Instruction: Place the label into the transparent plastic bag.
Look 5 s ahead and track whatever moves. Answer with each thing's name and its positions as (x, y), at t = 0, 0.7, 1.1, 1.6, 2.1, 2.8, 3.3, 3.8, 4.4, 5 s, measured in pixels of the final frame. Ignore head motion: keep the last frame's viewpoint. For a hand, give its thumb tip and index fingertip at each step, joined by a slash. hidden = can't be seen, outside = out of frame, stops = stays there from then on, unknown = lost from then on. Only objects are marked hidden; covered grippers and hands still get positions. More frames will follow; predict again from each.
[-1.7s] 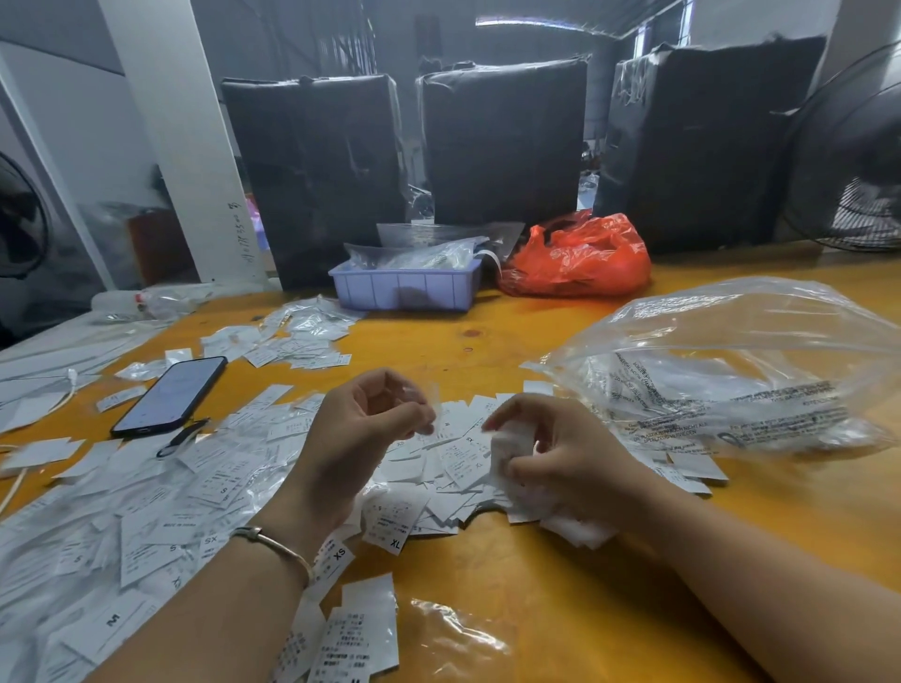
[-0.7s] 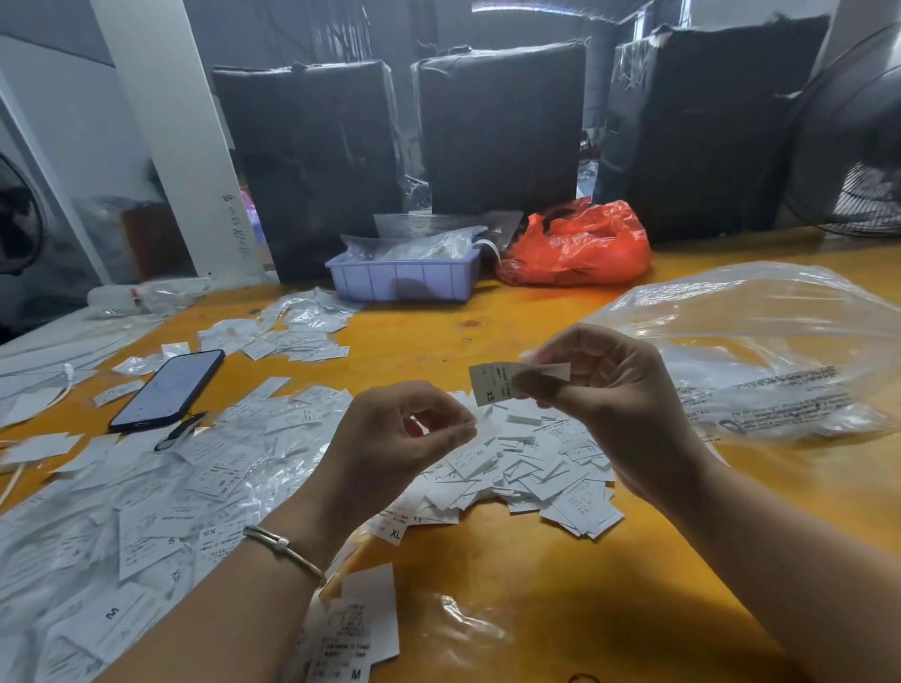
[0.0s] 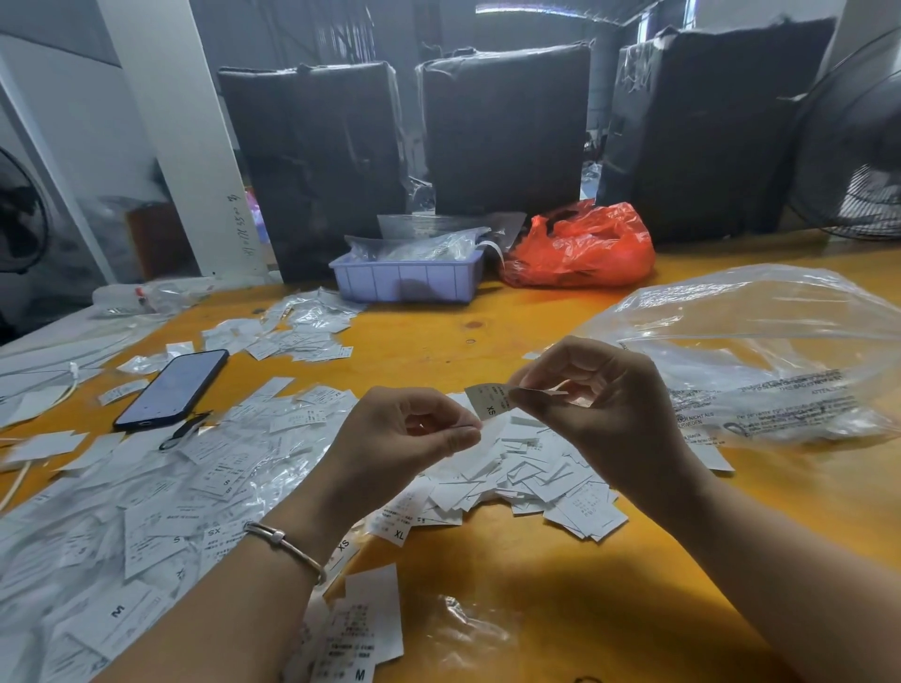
white printed size label: (497, 399) (489, 435) (481, 435) (455, 464) hidden hidden hidden hidden hidden hidden
small transparent plastic bag: (474, 431) (476, 447) (476, 444) (457, 461) hidden hidden hidden hidden hidden hidden
left hand: (480, 436)/(480, 429) (486, 440)/(484, 444) (484, 433)/(484, 436) (483, 426)/(481, 433) (355, 404)/(374, 425) (476, 458)/(467, 426) (486, 453)/(460, 417) (480, 437)/(469, 397) (468, 430)/(464, 398) (468, 429)/(464, 400)
right hand: (511, 395)/(522, 391) (499, 424)/(498, 417) (507, 410)/(507, 399) (499, 417)/(480, 409) (477, 464)/(450, 415) (474, 471)/(475, 444) (672, 371)/(674, 360) (682, 366)/(673, 380) (697, 380)/(691, 376) (619, 350)/(612, 379)

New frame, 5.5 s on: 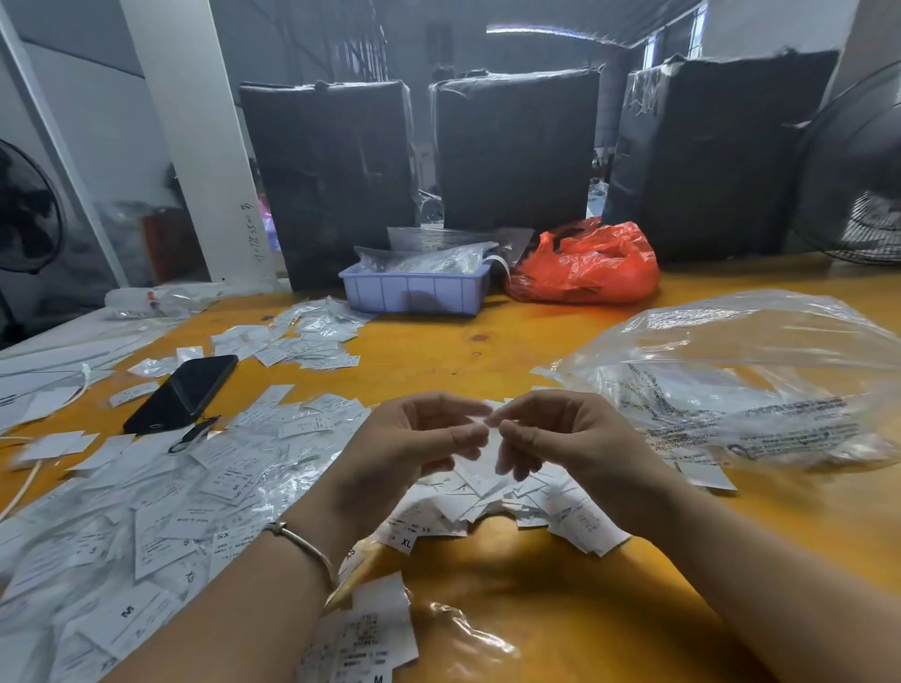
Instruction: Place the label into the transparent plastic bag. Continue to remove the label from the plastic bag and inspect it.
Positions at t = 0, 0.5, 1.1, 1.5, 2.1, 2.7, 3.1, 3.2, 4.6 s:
white printed size label: hidden (475, 467) (474, 470) (518, 417) (557, 378) (533, 392) (538, 390) (535, 388) (496, 422)
small transparent plastic bag: (490, 427) (432, 404) (442, 398) (463, 419) (487, 442) (487, 438) (487, 436) (489, 436) (485, 447)
left hand: (487, 437)/(491, 411) (436, 409)/(430, 391) (451, 409)/(440, 407) (459, 412)/(461, 416) (488, 446)/(488, 444) (487, 447)/(489, 441) (484, 445)/(486, 440) (486, 444)/(487, 441) (485, 438)/(493, 441)
right hand: (504, 428)/(489, 427) (460, 487)/(472, 442) (473, 479)/(473, 453) (536, 435)/(542, 418) (543, 399)/(550, 337) (527, 390)/(534, 359) (531, 382)/(540, 359) (530, 382)/(538, 357) (524, 404)/(518, 389)

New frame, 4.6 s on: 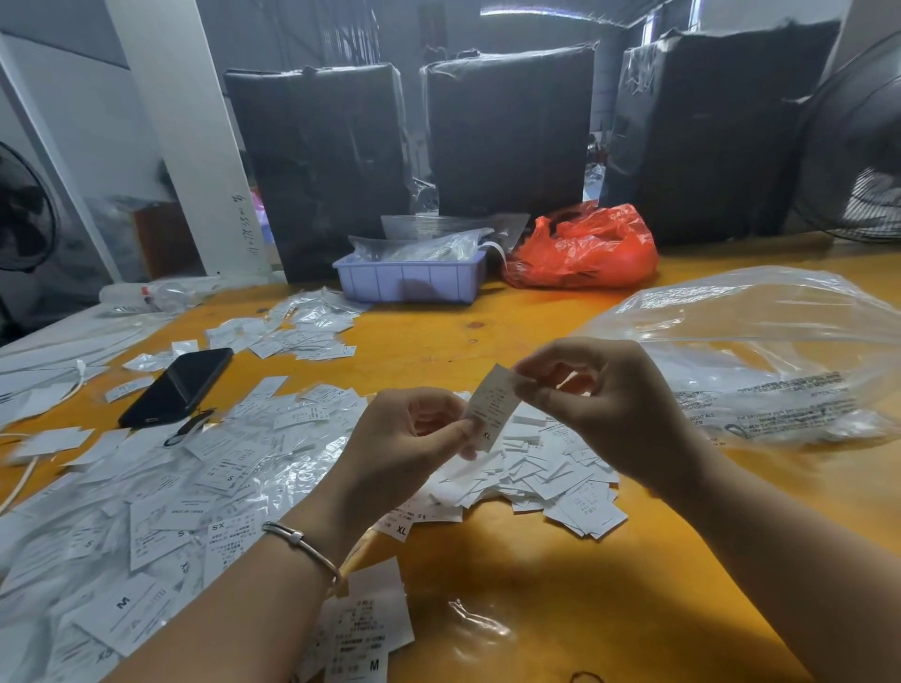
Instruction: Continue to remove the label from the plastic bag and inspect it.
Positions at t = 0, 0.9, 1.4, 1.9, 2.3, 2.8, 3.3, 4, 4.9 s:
white printed size label: (490, 407) (483, 424) (429, 441) hidden hidden hidden hidden hidden hidden
small transparent plastic bag: (479, 432) (480, 428) (429, 441) hidden hidden hidden hidden hidden hidden
white printed size label: hidden hidden hidden hidden hidden (468, 464) (468, 459) (465, 451) (491, 428)
left hand: (479, 424)/(487, 427) (482, 424)/(491, 393) (454, 402)/(459, 380) (368, 418)/(392, 436) (450, 426)/(452, 423) (448, 445)/(476, 443) (446, 438)/(479, 443) (457, 428)/(470, 428) (475, 421)/(482, 415)
right hand: (517, 388)/(511, 373) (516, 397)/(506, 382) (510, 408)/(498, 388) (481, 448)/(470, 437) (474, 443)/(462, 429) (609, 359)/(608, 386) (691, 390)/(687, 398) (681, 386)/(670, 390) (505, 401)/(502, 414)

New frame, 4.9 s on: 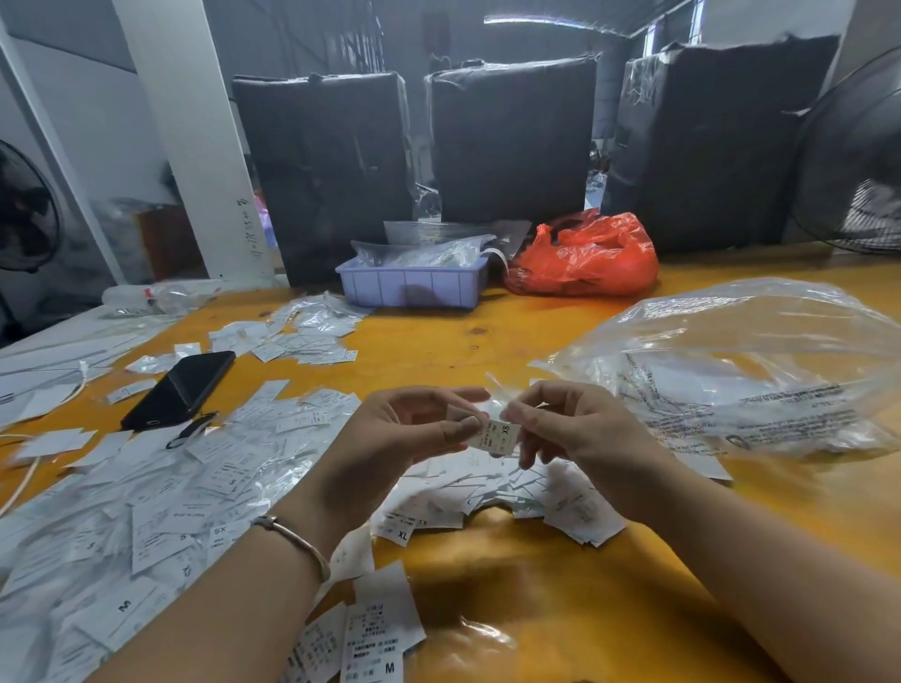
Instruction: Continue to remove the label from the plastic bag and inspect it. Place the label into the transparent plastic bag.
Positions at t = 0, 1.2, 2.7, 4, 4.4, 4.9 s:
white printed size label: (493, 435) (485, 449) (542, 365) (530, 401) (526, 425) (540, 394)
small transparent plastic bag: (504, 399) (478, 417) (490, 434) (489, 429) (493, 434) (492, 443)
left hand: (477, 429)/(484, 422) (484, 428)/(489, 421) (489, 438)/(478, 429) (479, 431)/(477, 423) (479, 426)/(483, 428) (486, 441)/(485, 444)
right hand: (507, 409)/(504, 422) (480, 437)/(485, 418) (525, 394)/(541, 362) (518, 421)/(509, 400) (522, 451)/(508, 435) (529, 412)/(522, 404)

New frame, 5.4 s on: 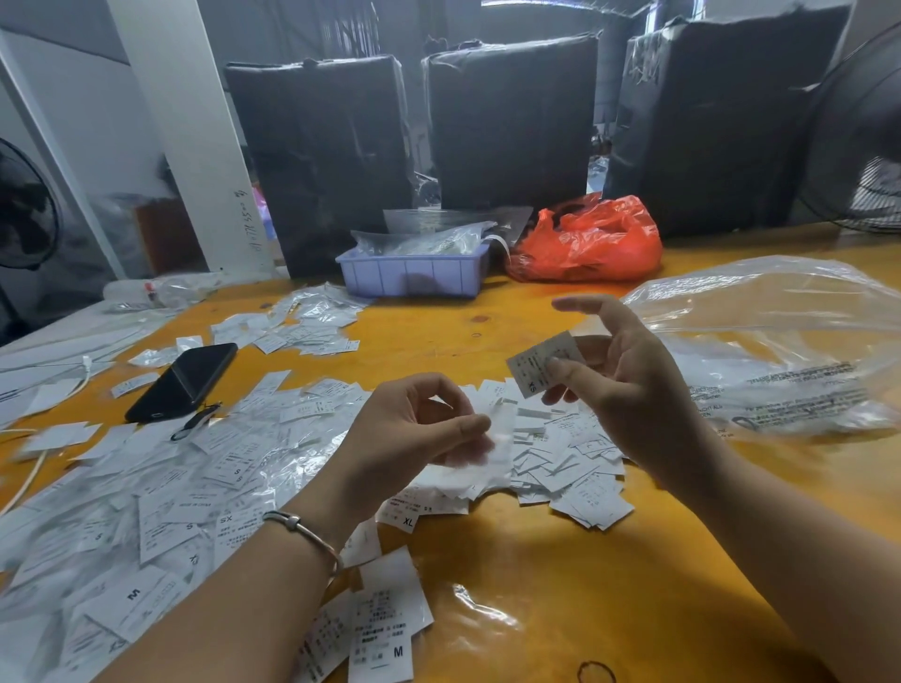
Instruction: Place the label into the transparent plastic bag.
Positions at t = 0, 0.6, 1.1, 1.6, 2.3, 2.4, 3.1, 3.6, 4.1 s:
white printed size label: (545, 363) (524, 394) (514, 374) (534, 392) (513, 420) (512, 418) (488, 448) hidden hidden
small transparent plastic bag: (494, 431) (510, 427) (508, 431) (513, 435) (504, 442) (503, 441) (488, 448) hidden hidden
left hand: (488, 426)/(471, 423) (491, 425)/(494, 420) (500, 441)/(498, 429) (500, 439)/(500, 432) (498, 441)/(499, 442) (497, 436)/(501, 438) (486, 428)/(487, 426) (355, 401)/(378, 420) (399, 410)/(410, 404)
right hand: (550, 360)/(554, 299) (515, 400)/(510, 400) (511, 381)/(511, 373) (537, 389)/(536, 397) (524, 397)/(511, 375) (529, 390)/(513, 378) (506, 401)/(484, 404) (493, 458)/(477, 391) (501, 451)/(503, 451)

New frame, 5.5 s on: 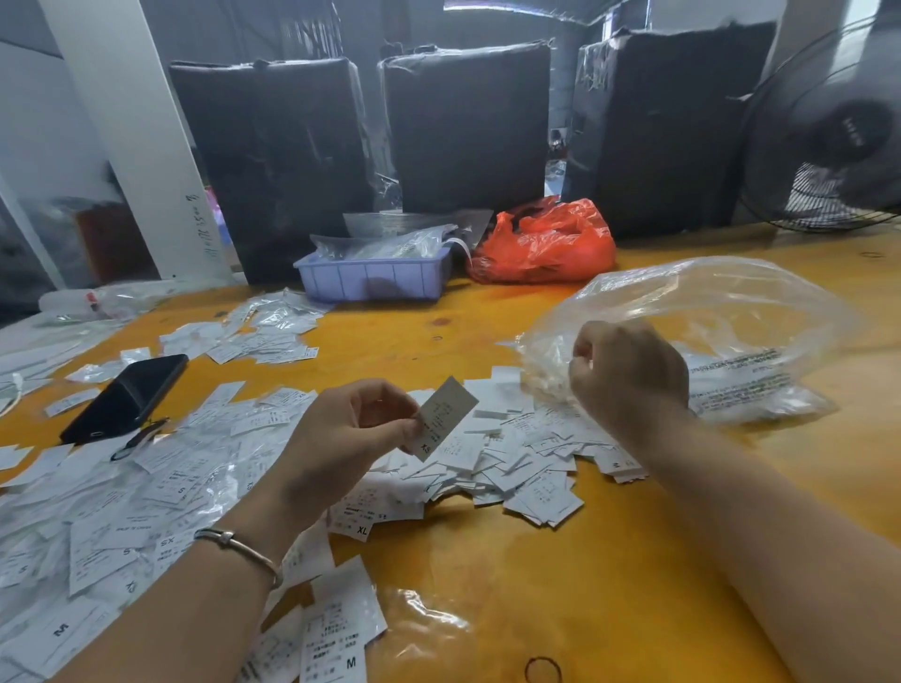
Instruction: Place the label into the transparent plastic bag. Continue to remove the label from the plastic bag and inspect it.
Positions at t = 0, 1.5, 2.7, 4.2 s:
white printed size label: (439, 417) (456, 415) (501, 351) (493, 377)
small transparent plastic bag: hidden (490, 391) (437, 420) (440, 424)
left hand: (418, 428)/(422, 419) (436, 417)/(440, 410) (433, 421)/(430, 397) (440, 426)/(439, 407)
right hand: (591, 351)/(583, 351) (485, 408)/(502, 380) (506, 355)/(510, 309) (510, 357)/(478, 290)

